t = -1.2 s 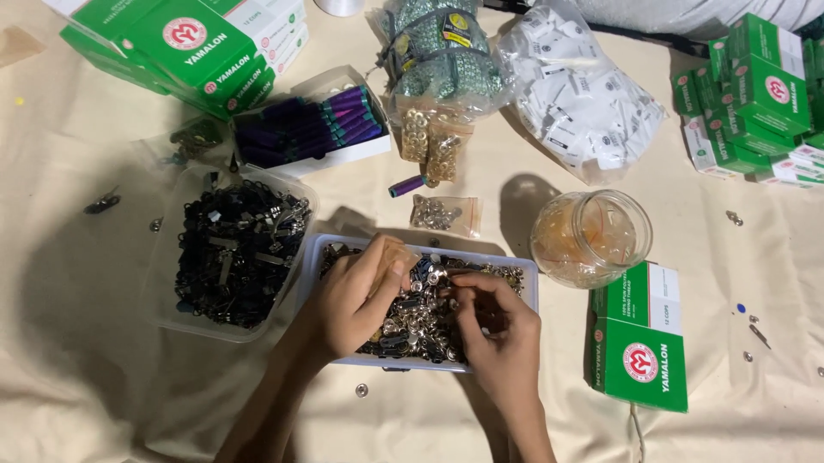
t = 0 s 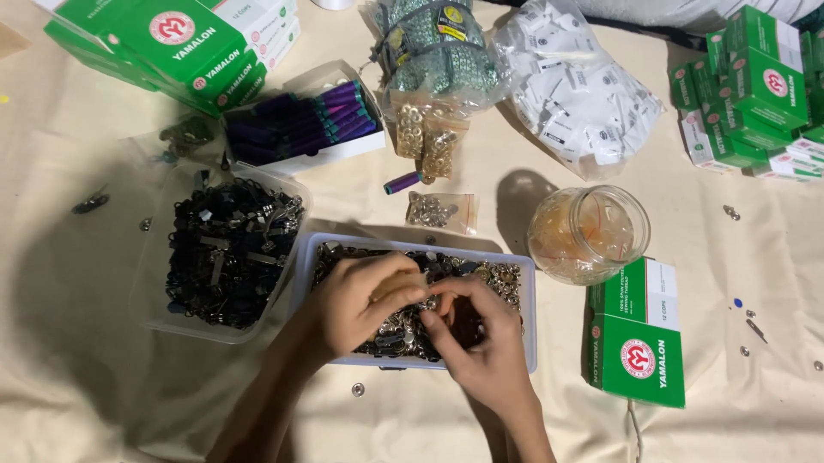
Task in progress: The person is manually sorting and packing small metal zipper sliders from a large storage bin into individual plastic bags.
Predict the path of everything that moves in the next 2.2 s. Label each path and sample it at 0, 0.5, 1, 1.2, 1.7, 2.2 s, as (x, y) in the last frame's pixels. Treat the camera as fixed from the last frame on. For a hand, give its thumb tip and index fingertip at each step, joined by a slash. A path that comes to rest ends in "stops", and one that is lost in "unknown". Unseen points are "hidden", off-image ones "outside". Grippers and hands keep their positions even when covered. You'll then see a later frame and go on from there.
small clear plastic zip bag: (404, 282) (401, 271) (412, 274) (407, 269) (408, 260) (411, 271)
left hand: (419, 288)/(415, 287) (413, 272)/(418, 274) (420, 281)/(424, 274) (432, 306)/(422, 264) (403, 261)/(404, 282) (420, 287)/(406, 287)
right hand: (428, 309)/(429, 296) (445, 389)/(457, 383) (503, 298)/(489, 313) (479, 290)/(473, 277) (440, 324)/(445, 285) (449, 292)/(437, 280)

